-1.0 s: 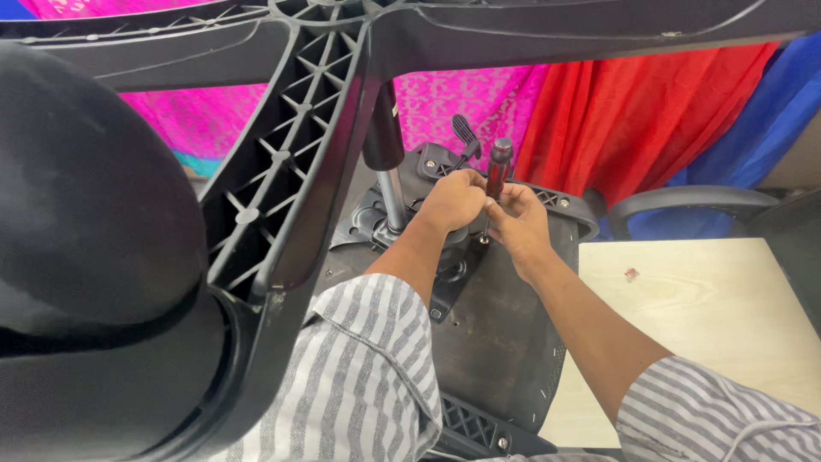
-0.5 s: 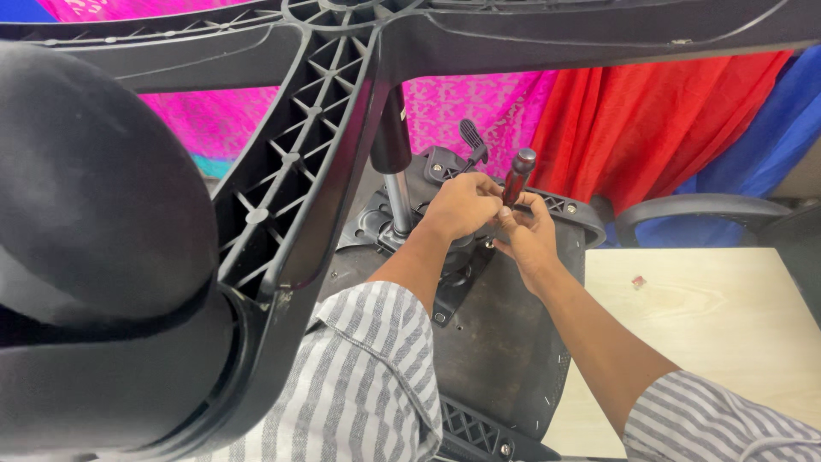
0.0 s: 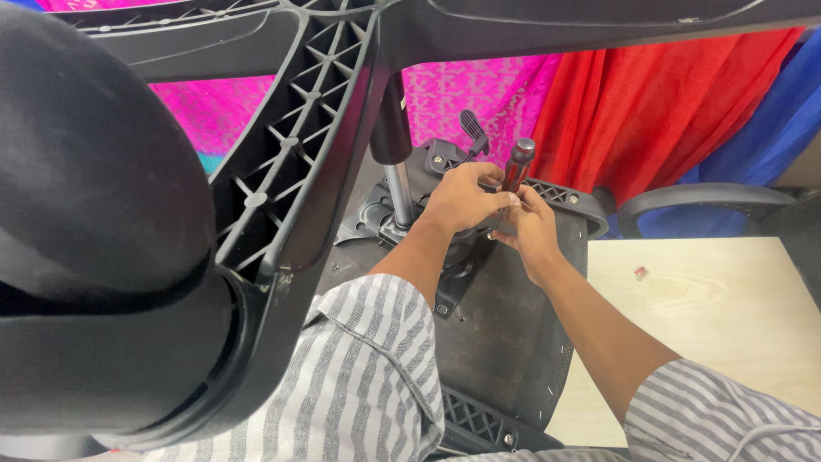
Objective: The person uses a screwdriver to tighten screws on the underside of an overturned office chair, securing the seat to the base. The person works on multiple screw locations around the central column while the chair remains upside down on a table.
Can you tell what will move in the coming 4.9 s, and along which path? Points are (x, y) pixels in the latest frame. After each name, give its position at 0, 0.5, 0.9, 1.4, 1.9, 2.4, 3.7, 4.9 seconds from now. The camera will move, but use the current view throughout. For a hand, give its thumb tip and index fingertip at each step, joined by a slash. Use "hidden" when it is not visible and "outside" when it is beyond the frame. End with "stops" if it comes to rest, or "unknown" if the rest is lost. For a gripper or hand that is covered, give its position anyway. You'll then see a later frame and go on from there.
red and black screwdriver: (513, 177) (516, 176) (518, 172) (533, 179) (535, 169) stops
right hand: (511, 202)/(500, 192) (498, 201)/(514, 177) (503, 195)/(519, 173) (499, 197)/(518, 180) (509, 194)/(534, 169) (504, 194)/(527, 171) stops

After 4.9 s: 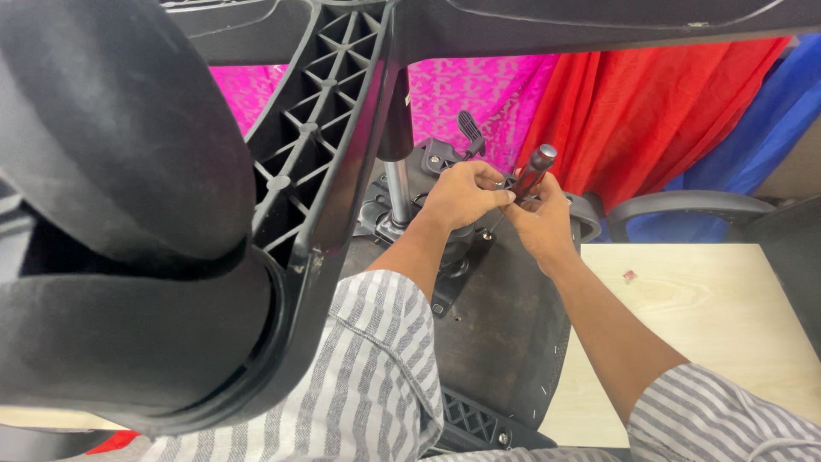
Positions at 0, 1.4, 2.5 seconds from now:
red and black screwdriver: (529, 178) (496, 180) (499, 179)
right hand: (499, 201)/(518, 179) (491, 206)/(500, 197) (490, 208)/(502, 195)

